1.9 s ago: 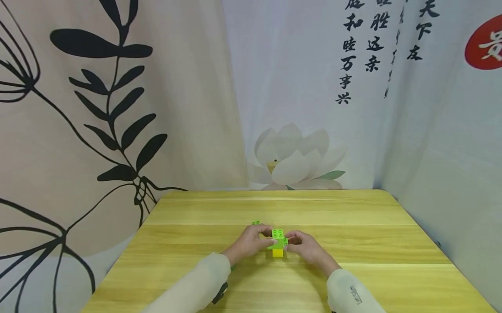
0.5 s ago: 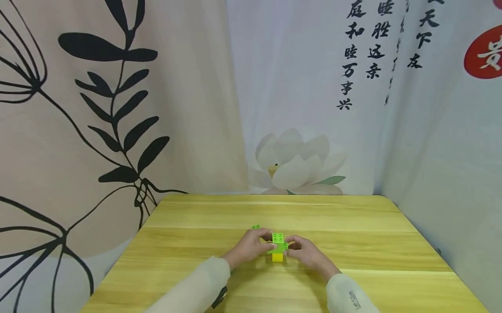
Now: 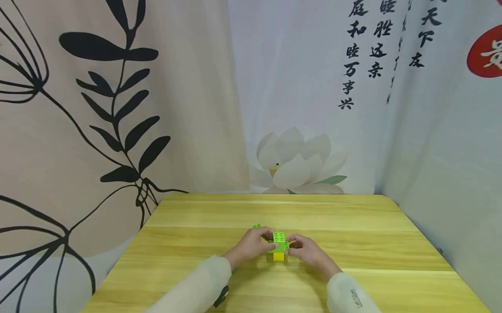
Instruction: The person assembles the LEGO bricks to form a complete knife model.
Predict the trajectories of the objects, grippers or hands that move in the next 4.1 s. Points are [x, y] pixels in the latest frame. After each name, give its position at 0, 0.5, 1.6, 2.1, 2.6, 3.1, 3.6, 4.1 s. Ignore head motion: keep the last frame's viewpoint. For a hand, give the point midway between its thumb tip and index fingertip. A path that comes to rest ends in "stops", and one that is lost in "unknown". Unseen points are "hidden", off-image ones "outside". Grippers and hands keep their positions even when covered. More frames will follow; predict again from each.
lime green square LEGO brick: [257, 227] [257, 227] [258, 229] [258, 229] [258, 223] [261, 220] [269, 227] [276, 231]
left hand: [273, 241] [257, 231] [252, 228] [251, 230] [252, 225] [256, 221] [263, 228] [270, 232]

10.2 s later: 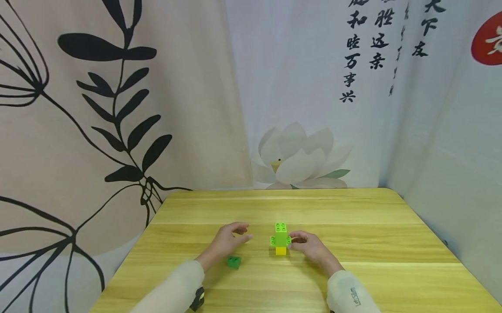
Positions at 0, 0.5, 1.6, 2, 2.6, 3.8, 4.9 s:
dark green curved LEGO brick: [234, 262] [234, 262] [231, 257] [230, 255] [234, 247] [271, 213] [281, 223]
left hand: [246, 229] [233, 243] [224, 253] [224, 255] [229, 247] [265, 211] [275, 223]

